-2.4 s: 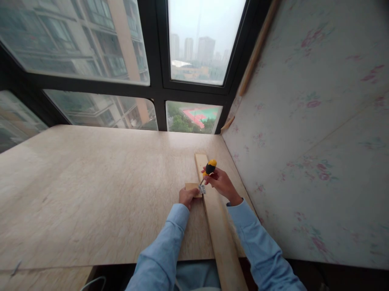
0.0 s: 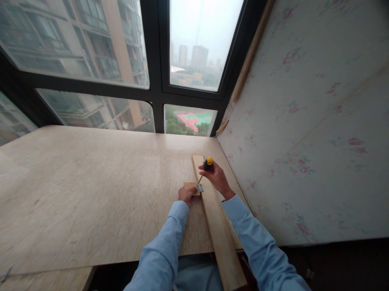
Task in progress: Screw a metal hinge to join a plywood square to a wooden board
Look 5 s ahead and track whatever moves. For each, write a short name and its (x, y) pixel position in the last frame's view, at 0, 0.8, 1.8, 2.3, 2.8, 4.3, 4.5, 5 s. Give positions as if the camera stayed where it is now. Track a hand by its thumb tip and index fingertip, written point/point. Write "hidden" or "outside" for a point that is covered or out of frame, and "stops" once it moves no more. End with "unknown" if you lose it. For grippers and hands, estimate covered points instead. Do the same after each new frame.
right hand: (200, 172)/(204, 164) (199, 170)/(205, 162) (203, 169)/(206, 156) (199, 170)/(208, 164) (204, 174)/(201, 169) (202, 173)/(201, 162) (198, 173)/(204, 166) (203, 166)/(200, 161)

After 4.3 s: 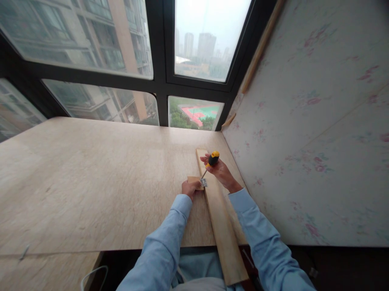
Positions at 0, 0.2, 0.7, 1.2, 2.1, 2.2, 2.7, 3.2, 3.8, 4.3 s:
right hand: (207, 168)/(205, 156) (202, 168)/(209, 161) (208, 161)/(205, 155) (204, 171)/(207, 163) (208, 169)/(207, 158) (206, 168)/(207, 160) (207, 162)/(210, 153) (201, 170)/(211, 163) (207, 168)/(208, 158) (205, 165)/(209, 151)

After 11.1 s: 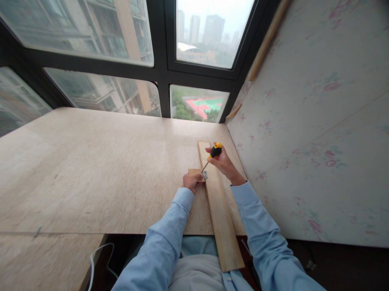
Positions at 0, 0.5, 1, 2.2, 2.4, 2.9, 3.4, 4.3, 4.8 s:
yellow and black screwdriver: (213, 154) (214, 154) (213, 155) (210, 154) (211, 154) (210, 155) (212, 154) (213, 153) (220, 161)
right hand: (207, 158)/(212, 145) (203, 156)/(212, 145) (202, 156)/(214, 146) (202, 161)/(207, 150) (200, 158)/(209, 148) (202, 161)/(207, 150) (205, 159)/(211, 144) (205, 157)/(213, 152) (214, 163)/(218, 162)

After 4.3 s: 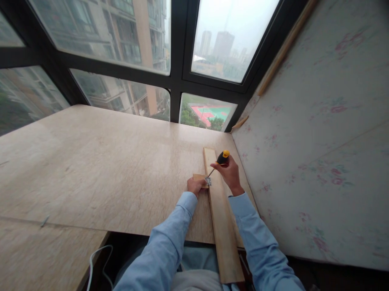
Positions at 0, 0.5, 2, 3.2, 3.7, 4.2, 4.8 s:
yellow and black screwdriver: (221, 160) (226, 169) (229, 184) stops
small silver screw: (44, 221) (44, 221) (44, 221) (56, 225) (99, 194) (200, 173) (209, 181)
right hand: (213, 164)/(220, 159) (220, 170)/(224, 169) (207, 174)/(210, 165) (52, 224)/(63, 222) (94, 195)/(96, 194) (201, 171)/(202, 168) (210, 182)/(207, 180)

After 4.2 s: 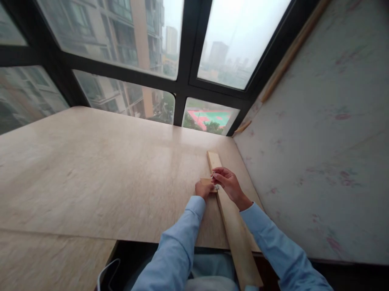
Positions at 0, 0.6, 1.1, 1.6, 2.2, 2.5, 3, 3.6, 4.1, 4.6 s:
yellow and black screwdriver: (236, 187) (236, 187) (236, 187) (236, 187) (236, 187) (236, 187) (236, 187) (240, 187) (249, 174) (238, 174)
small silver screw: (212, 176) (218, 184) stops
right hand: (214, 174)/(213, 171) (220, 185)/(217, 183) (219, 187)/(215, 184) (220, 187)/(213, 185) (217, 185)/(216, 188) (216, 185)/(218, 190) (234, 184)/(233, 186) (239, 191)/(240, 194) (243, 179)/(240, 174) (233, 180)/(231, 174)

